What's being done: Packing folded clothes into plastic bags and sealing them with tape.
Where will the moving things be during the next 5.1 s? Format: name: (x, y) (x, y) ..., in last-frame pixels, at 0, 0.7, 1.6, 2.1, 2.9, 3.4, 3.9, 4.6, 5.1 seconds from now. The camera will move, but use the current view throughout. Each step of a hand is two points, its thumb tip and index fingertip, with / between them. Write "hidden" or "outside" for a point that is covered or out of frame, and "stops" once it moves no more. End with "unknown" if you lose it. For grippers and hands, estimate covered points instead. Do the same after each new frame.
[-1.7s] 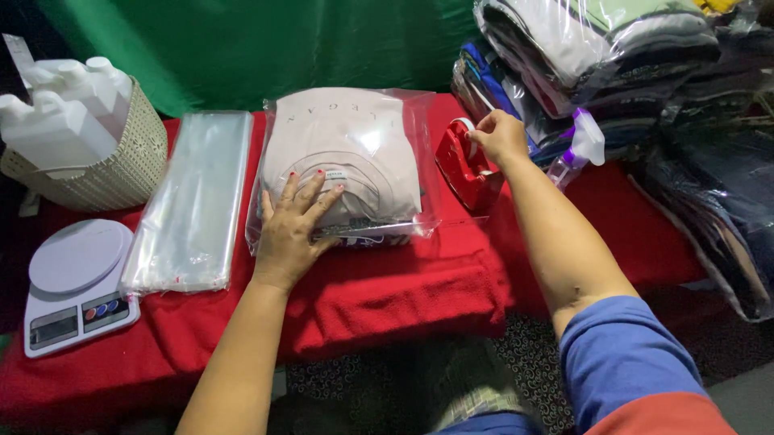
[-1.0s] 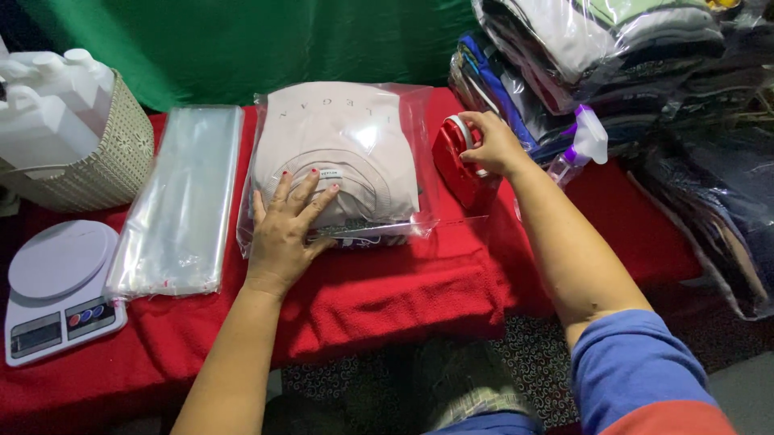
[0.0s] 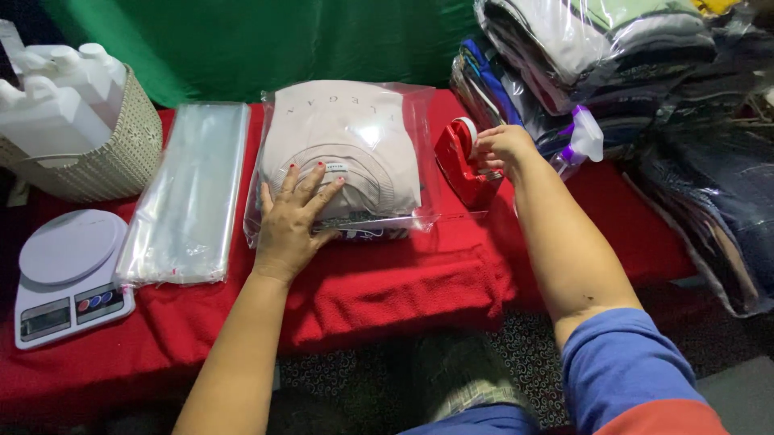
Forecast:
red tape dispenser: (466, 164) (480, 165) (477, 171) (484, 163) stops
right hand: (477, 143)/(481, 136) (502, 173)/(521, 149) (529, 166)/(528, 158) (499, 191)/(517, 186) (504, 178)/(495, 189) (503, 182)/(506, 188) (493, 190)/(502, 193) (500, 179)/(505, 183) (494, 191)/(497, 190)

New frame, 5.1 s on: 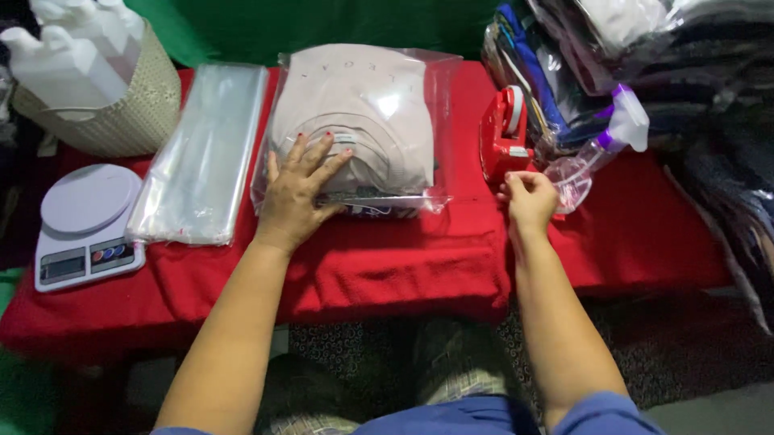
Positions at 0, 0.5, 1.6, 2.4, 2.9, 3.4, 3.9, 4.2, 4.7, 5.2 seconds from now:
strip of clear tape: (513, 174) (402, 196) hidden hidden hidden hidden hidden hidden hidden hidden
strip of clear tape: hidden hidden hidden (519, 147) (517, 159) (514, 163) (515, 163) (365, 203) (350, 177) (349, 145)
right hand: (511, 176)/(515, 175) (417, 216)/(418, 210) (443, 106)/(458, 109) (512, 142)/(522, 146) (519, 159)/(522, 162) (509, 167)/(511, 168) (514, 169)/(515, 171) (394, 221)/(374, 207) (363, 178)/(365, 182) (363, 175)/(363, 151)

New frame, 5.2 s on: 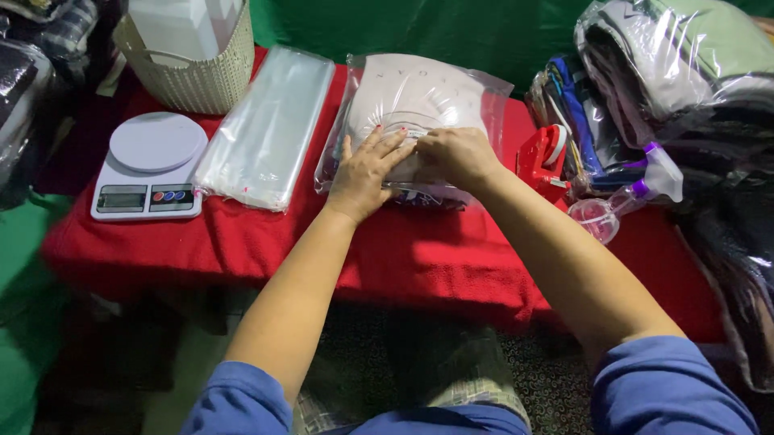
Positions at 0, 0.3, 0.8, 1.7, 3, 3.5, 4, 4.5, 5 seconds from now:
clear plastic bag of folded shirts: (416, 128) (416, 126) (422, 123) (425, 128) (414, 142) (413, 144) (422, 137) stops
red tape dispenser: (543, 164) (543, 164) (543, 164) (539, 170) (524, 164) (518, 170) (518, 163) (521, 157) (521, 157)
strip of clear tape: hidden hidden hidden hidden (550, 179) (552, 188) (547, 182) (534, 190) (537, 192)
left hand: (393, 194)/(412, 150) (395, 195)/(414, 148) (364, 206)/(355, 179) (361, 186)/(354, 188) (364, 215)/(360, 215) (360, 216)/(357, 217) (360, 209)/(361, 203) (341, 209)/(338, 204) (342, 207)/(339, 204)
right hand: (422, 174)/(428, 153) (425, 164)/(426, 151) (432, 195)/(427, 133) (528, 183)/(561, 176) (551, 179)/(562, 180) (566, 188)/(567, 188) (567, 187)/(565, 187) (547, 194)/(545, 193) (551, 204)/(553, 203)

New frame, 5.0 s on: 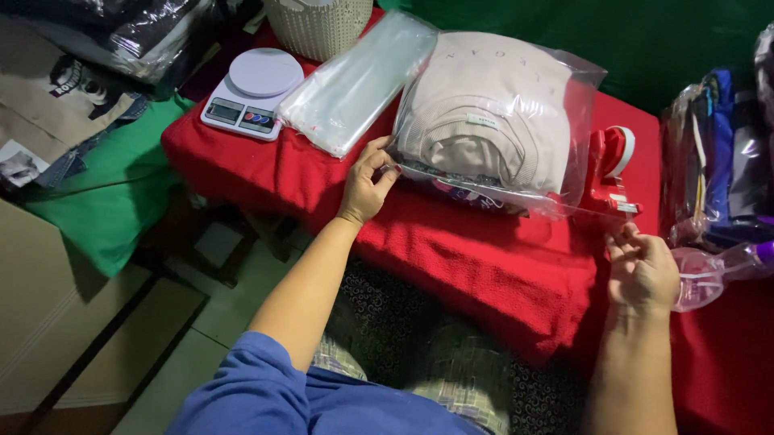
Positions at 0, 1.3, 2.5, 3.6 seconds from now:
clear plastic bag of folded shirts: (496, 123) (486, 114) (480, 107) (499, 121)
strip of clear tape: (626, 221) (429, 177) (439, 157) hidden
right hand: (639, 240)/(643, 239) (437, 214)/(434, 208) (446, 138)/(464, 145) (588, 235)/(601, 217)

